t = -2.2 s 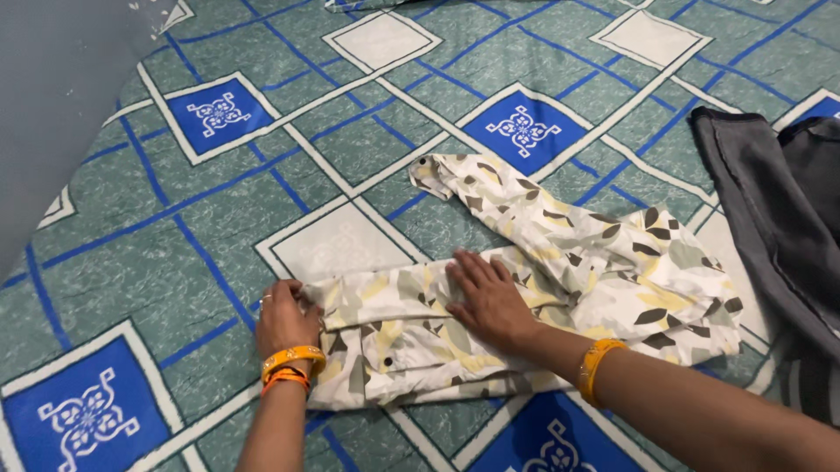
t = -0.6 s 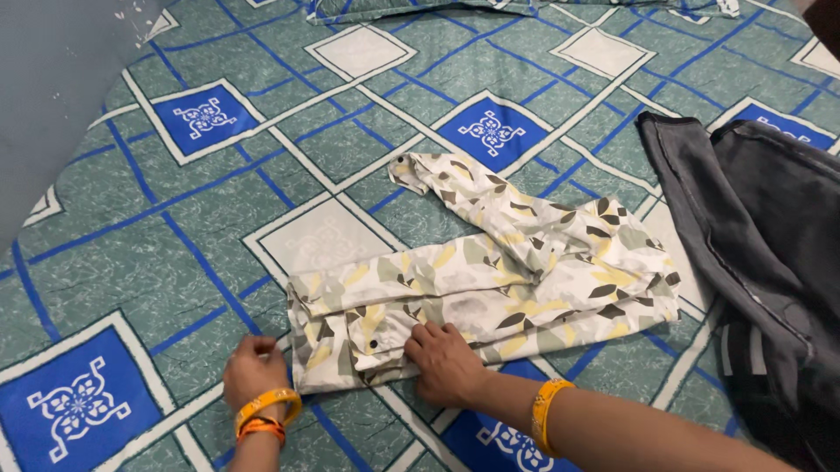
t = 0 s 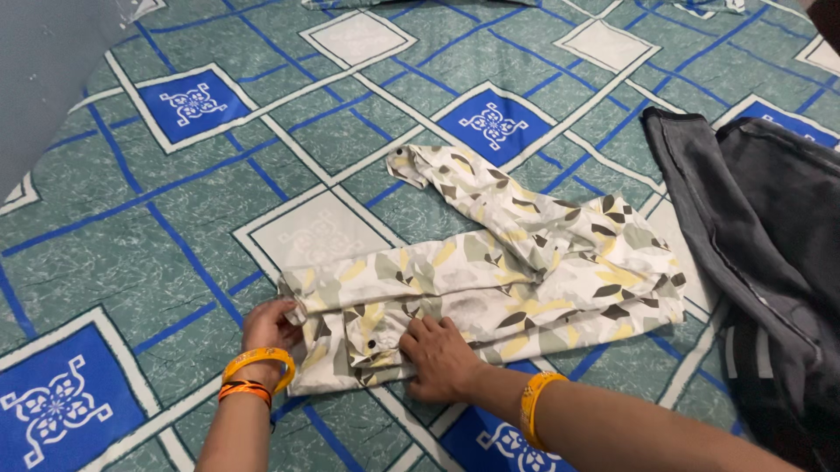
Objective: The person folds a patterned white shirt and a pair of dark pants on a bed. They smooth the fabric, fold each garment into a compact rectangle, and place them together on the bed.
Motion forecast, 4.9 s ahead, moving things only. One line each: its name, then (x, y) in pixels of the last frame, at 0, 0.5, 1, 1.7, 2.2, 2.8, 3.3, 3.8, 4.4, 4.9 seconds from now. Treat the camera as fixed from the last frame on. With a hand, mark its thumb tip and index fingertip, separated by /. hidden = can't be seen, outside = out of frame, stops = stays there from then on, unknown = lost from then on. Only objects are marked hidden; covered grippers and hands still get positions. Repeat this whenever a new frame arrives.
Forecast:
left hand: (286, 303)/(289, 302) (306, 350)/(308, 349) (270, 343)/(263, 332) (322, 377)/(315, 360) (303, 391)/(304, 369) (342, 391)/(329, 369) (325, 356)/(316, 346) (282, 373)/(262, 354) (291, 318)/(286, 316) (295, 311)/(280, 303)
right hand: (414, 386)/(411, 350) (413, 384)/(411, 348) (417, 385)/(412, 353) (343, 351)/(311, 323) (359, 337)/(351, 336) (356, 348)/(350, 340) (378, 351)/(379, 329) (401, 349)/(398, 331) (370, 338)/(358, 322) (343, 344)/(332, 319)

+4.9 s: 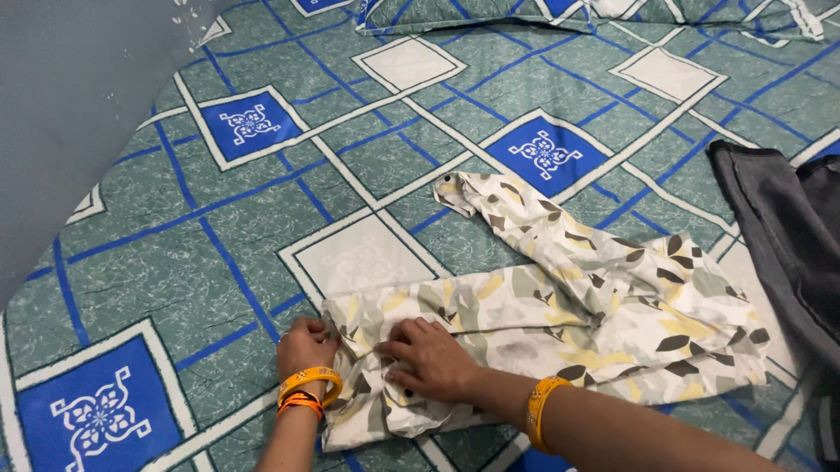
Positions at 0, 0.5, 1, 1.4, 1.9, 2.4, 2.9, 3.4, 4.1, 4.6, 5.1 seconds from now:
white leaf-patterned shirt: (551, 325) (548, 315) (539, 314) (552, 311) (559, 300) (567, 305) (535, 288) (541, 311) (541, 311) (525, 328) (518, 323)
left hand: (335, 335)/(321, 326) (325, 312)/(317, 307) (317, 296)/(312, 293) (343, 285)/(337, 267) (372, 317)/(325, 281) (502, 271)/(480, 260) (472, 242)/(442, 240) (521, 221)/(515, 224) (398, 232)/(394, 235) (352, 300)/(350, 295) (354, 327)/(337, 327)
right hand: (388, 379)/(377, 349) (389, 368)/(379, 341) (387, 369)/(373, 337) (397, 347)/(385, 320) (434, 321)/(435, 277) (629, 289)/(625, 277) (551, 284)/(549, 259) (551, 264)/(566, 210) (600, 295)/(575, 267) (575, 339)/(570, 308) (596, 337)/(590, 314)

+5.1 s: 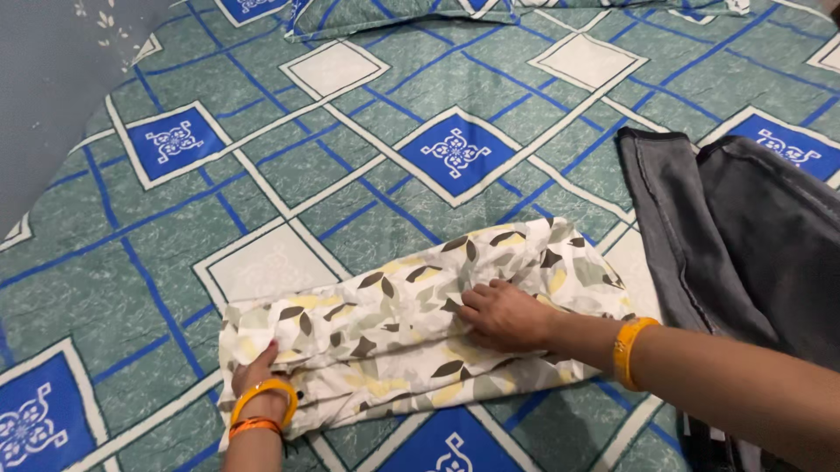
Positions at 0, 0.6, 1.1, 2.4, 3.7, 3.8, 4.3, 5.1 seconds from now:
white leaf-patterned shirt: (420, 328) (423, 331) (455, 312) (462, 330) (432, 335) (429, 345) (419, 329) (501, 333)
left hand: (273, 343)/(260, 344) (363, 310)/(357, 284) (500, 330)/(470, 283) (500, 332)/(468, 284) (251, 333)/(210, 330) (254, 336)/(214, 336) (259, 326)/(240, 320) (495, 245)/(481, 243)
right hand: (476, 339)/(469, 318) (461, 316)/(448, 298) (544, 249)/(542, 236) (522, 285)/(520, 250) (298, 443)/(295, 421) (297, 433)/(298, 419) (272, 436)/(275, 407) (486, 367)/(486, 333)

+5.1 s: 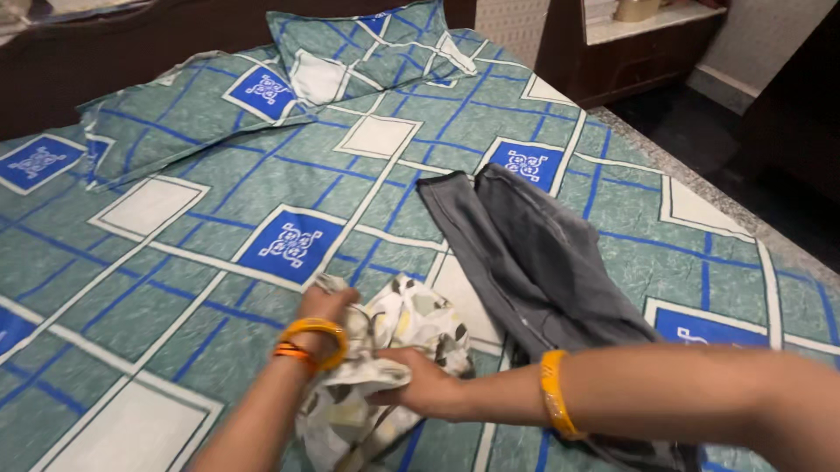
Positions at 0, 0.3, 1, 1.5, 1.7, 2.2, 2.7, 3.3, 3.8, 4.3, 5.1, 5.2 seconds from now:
white leaf-patterned shirt: (381, 367) (405, 365) (399, 356) (394, 244) (403, 303) (403, 311) (408, 312) (411, 286) (414, 283) (426, 281) (454, 339) (454, 339)
dark gray-black pants: (551, 295) (551, 295) (551, 295) (551, 295) (551, 295) (551, 295) (551, 295) (551, 295) (551, 295) (551, 295) (560, 319) (543, 301)
left hand: (355, 294)/(346, 296) (425, 308)/(407, 311) (395, 309)/(369, 278) (326, 297)/(339, 285) (360, 389)/(374, 375) (353, 362)/(341, 364) (362, 359)/(347, 363) (362, 335)/(345, 319) (386, 291)/(353, 278) (462, 294)/(439, 260) (541, 327)/(468, 276) (487, 301)/(426, 280)
right hand: (370, 403)/(364, 374) (465, 374)/(461, 364) (446, 344)/(446, 327) (463, 269)/(448, 261) (477, 346)/(460, 338) (456, 325)/(471, 317) (472, 317)/(478, 308) (468, 293)/(462, 279) (433, 279)/(438, 254) (493, 294)/(504, 244) (590, 240)/(585, 215) (595, 198)/(587, 170)

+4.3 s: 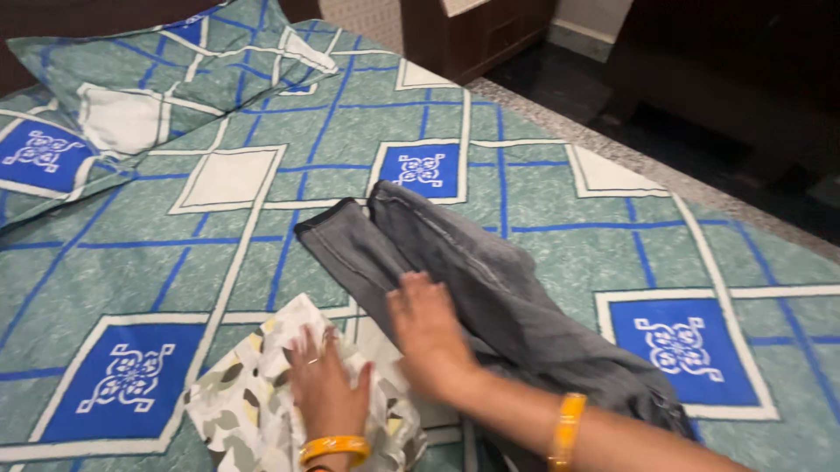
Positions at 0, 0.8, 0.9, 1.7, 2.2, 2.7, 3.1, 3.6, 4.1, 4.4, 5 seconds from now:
dark gray-black pants: (499, 328) (497, 434) (463, 435) hidden hidden outside outside outside outside outside outside
left hand: (367, 366)/(325, 332) (456, 452)/(349, 379) (363, 463)/(285, 413) unknown
right hand: (403, 361)/(399, 294) (486, 334)/(474, 284) (470, 295)/(452, 235) unknown

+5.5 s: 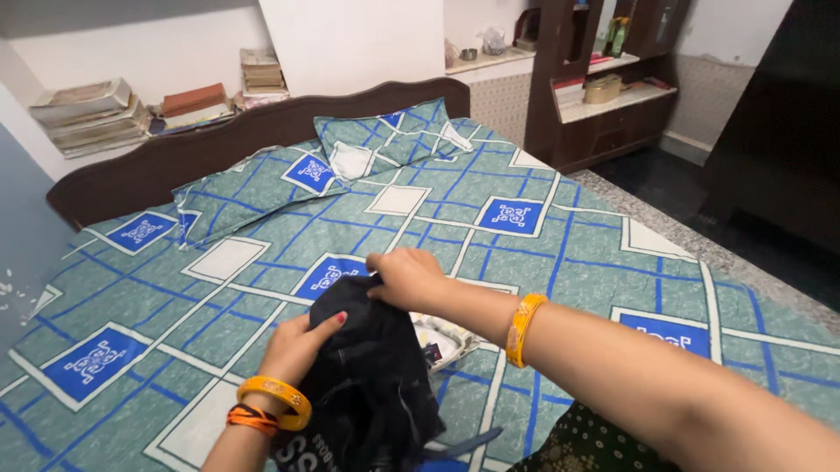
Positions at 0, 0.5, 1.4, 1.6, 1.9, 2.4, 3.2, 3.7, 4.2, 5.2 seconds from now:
dark gray-black pants: (361, 380) (328, 370) (332, 381) (332, 368) (351, 404) (356, 397) (360, 394) (357, 382) (364, 376) (358, 388)
left hand: (333, 321)/(327, 331) (248, 286)/(255, 305) (279, 291)/(285, 291) (289, 307)/(282, 306) (329, 292)/(335, 279) (345, 313)/(341, 303) (338, 342)/(334, 338) (292, 290)/(286, 275) (337, 291)/(352, 276) (292, 301)/(283, 289)
right hand: (371, 297)/(374, 272) (350, 384)/(321, 367) (337, 313)/(337, 300) (334, 242)/(322, 227) (349, 313)/(337, 293) (362, 289)/(360, 285) (387, 331)/(392, 326) (383, 348)/(364, 352) (374, 320)/(380, 310) (335, 297)/(321, 285)

